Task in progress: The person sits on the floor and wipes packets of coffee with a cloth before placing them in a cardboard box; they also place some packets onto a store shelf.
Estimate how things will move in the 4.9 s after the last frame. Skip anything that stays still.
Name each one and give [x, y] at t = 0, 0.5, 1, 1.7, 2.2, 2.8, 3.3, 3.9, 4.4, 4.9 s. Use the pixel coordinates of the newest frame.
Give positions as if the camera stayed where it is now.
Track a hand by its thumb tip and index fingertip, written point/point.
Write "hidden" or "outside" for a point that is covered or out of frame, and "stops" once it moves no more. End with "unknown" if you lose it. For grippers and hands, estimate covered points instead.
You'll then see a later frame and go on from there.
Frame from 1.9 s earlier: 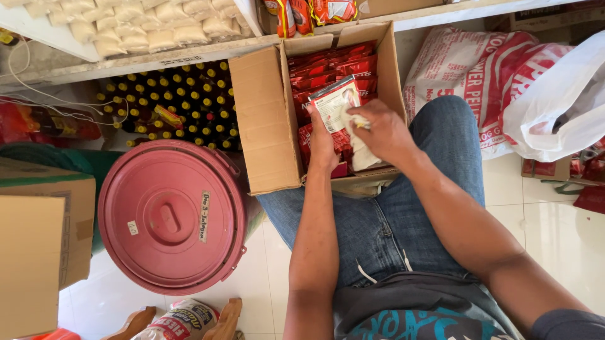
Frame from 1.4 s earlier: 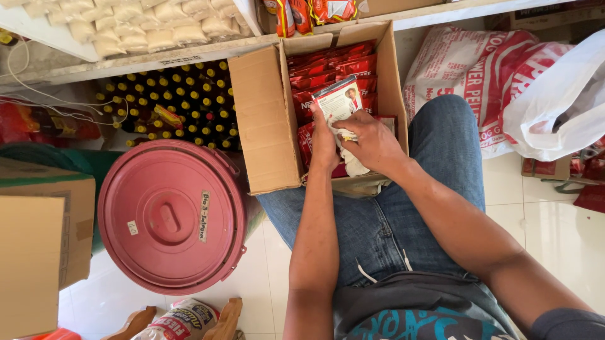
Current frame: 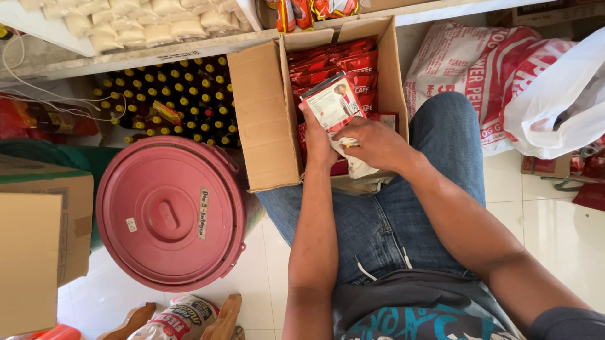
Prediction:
red Nescafe coffee packet: [335, 108] [342, 105] [342, 104] [344, 106] [336, 104] [328, 106] [335, 103] [338, 104] [323, 103] [333, 102]
white wiping cloth: [355, 159] [356, 148] [360, 150] [360, 151] [361, 151] [361, 148] [361, 146] stops
left hand: [301, 106]/[330, 97] [315, 105]/[342, 102] [313, 105]/[341, 100] [315, 104]/[342, 102] [304, 105]/[333, 97] [296, 107]/[322, 95] [303, 104]/[330, 94] [307, 102]/[335, 95] [288, 110]/[307, 94] [302, 104]/[329, 92]
right hand: [345, 152]/[337, 140] [349, 132]/[341, 117] [350, 133]/[343, 120] [352, 135]/[344, 123] [352, 136]/[345, 124] [351, 128]/[347, 115] [351, 126]/[347, 115] [354, 118]/[351, 107] [352, 127]/[350, 116] [355, 121]/[351, 109]

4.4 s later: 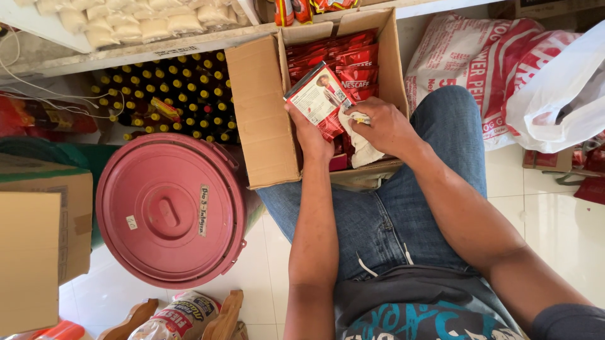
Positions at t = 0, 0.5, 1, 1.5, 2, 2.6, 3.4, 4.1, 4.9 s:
red Nescafe coffee packet: [321, 100] [331, 99] [331, 100] [326, 100] [330, 100] [334, 102] [335, 101] [350, 104] [357, 102]
white wiping cloth: [360, 144] [359, 139] [358, 138] [360, 139] [361, 135] [361, 131] [362, 132] [370, 125] [364, 130]
left hand: [286, 108]/[306, 92] [300, 102]/[327, 90] [301, 101]/[329, 89] [293, 104]/[319, 90] [297, 102]/[324, 88] [301, 101]/[330, 88] [307, 100]/[333, 92] [347, 102]/[352, 97] [353, 118]/[355, 99]
right hand: [351, 125]/[348, 113] [353, 118]/[350, 107] [352, 116]/[350, 106] [354, 119]/[352, 109] [356, 113]/[354, 102] [359, 109]/[359, 97] [358, 111]/[356, 98] [369, 97]/[370, 87] [359, 110]/[357, 96]

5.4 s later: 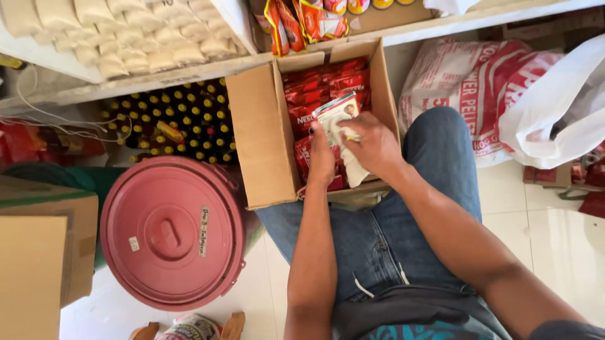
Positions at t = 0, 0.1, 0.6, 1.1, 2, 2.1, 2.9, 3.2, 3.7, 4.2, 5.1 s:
red Nescafe coffee packet: [336, 119] [335, 124] [319, 121] [313, 132] [311, 114] [310, 118] [312, 117] [307, 120] [314, 117] [313, 118] [322, 124]
white wiping cloth: [353, 161] [360, 150] [356, 144] [342, 175] [335, 166] [346, 151] [359, 146] [350, 162] [341, 176] [340, 173] [352, 147]
left hand: [315, 124]/[338, 120] [312, 124]/[336, 119] [288, 128]/[309, 114] [310, 127]/[312, 125] [300, 124]/[322, 117] [294, 125]/[314, 111] [302, 127]/[310, 109] [301, 130]/[308, 115] [308, 125]/[321, 118] [302, 126]/[317, 118] [303, 126]/[328, 117]
right hand: [343, 139]/[340, 125] [356, 127]/[354, 113] [355, 123]/[357, 109] [329, 145]/[327, 136] [332, 159]/[318, 143] [343, 142]/[337, 124] [353, 132]/[351, 116] [341, 153]/[334, 137] [325, 166]/[321, 148] [326, 165]/[322, 149] [343, 134]/[344, 120]

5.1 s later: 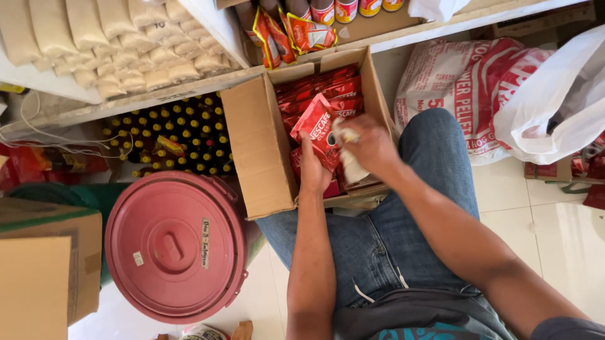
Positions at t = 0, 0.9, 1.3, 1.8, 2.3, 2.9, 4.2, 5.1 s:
red Nescafe coffee packet: [320, 130] [329, 133] [318, 133] [339, 146] [348, 151] [343, 138] [346, 139] [342, 126]
white wiping cloth: [350, 154] [361, 147] [351, 162] [364, 144] [374, 148] [363, 154] [369, 153] [350, 170]
left hand: [301, 134]/[326, 123] [296, 132]/[325, 118] [290, 134]/[320, 119] [319, 134]/[343, 128] [335, 137]/[346, 137] [350, 149]/[352, 137] [352, 150]/[356, 143] [315, 130]/[347, 127]
right hand: [341, 141]/[341, 127] [356, 128]/[359, 115] [341, 140]/[340, 126] [358, 120]/[357, 107] [367, 123]/[365, 108] [356, 133]/[354, 121] [357, 133]/[353, 119] [338, 151]/[332, 135]

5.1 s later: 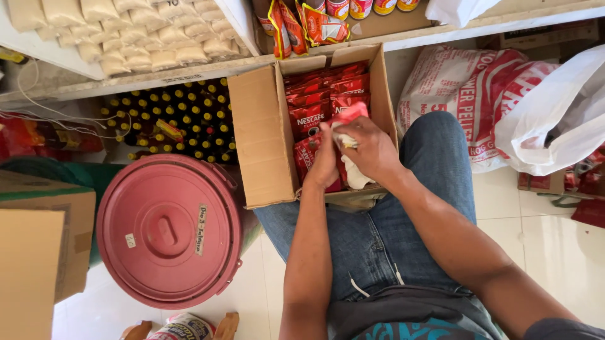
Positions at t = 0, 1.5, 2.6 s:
red Nescafe coffee packet: [346, 123] [336, 126] [325, 120]
white wiping cloth: [353, 166] [363, 126] [361, 94]
left hand: [319, 124]/[351, 124] [304, 121]/[336, 109] [326, 119]/[325, 111]
right hand: [341, 146]/[337, 130] [366, 114]/[371, 96] [370, 114]/[382, 94]

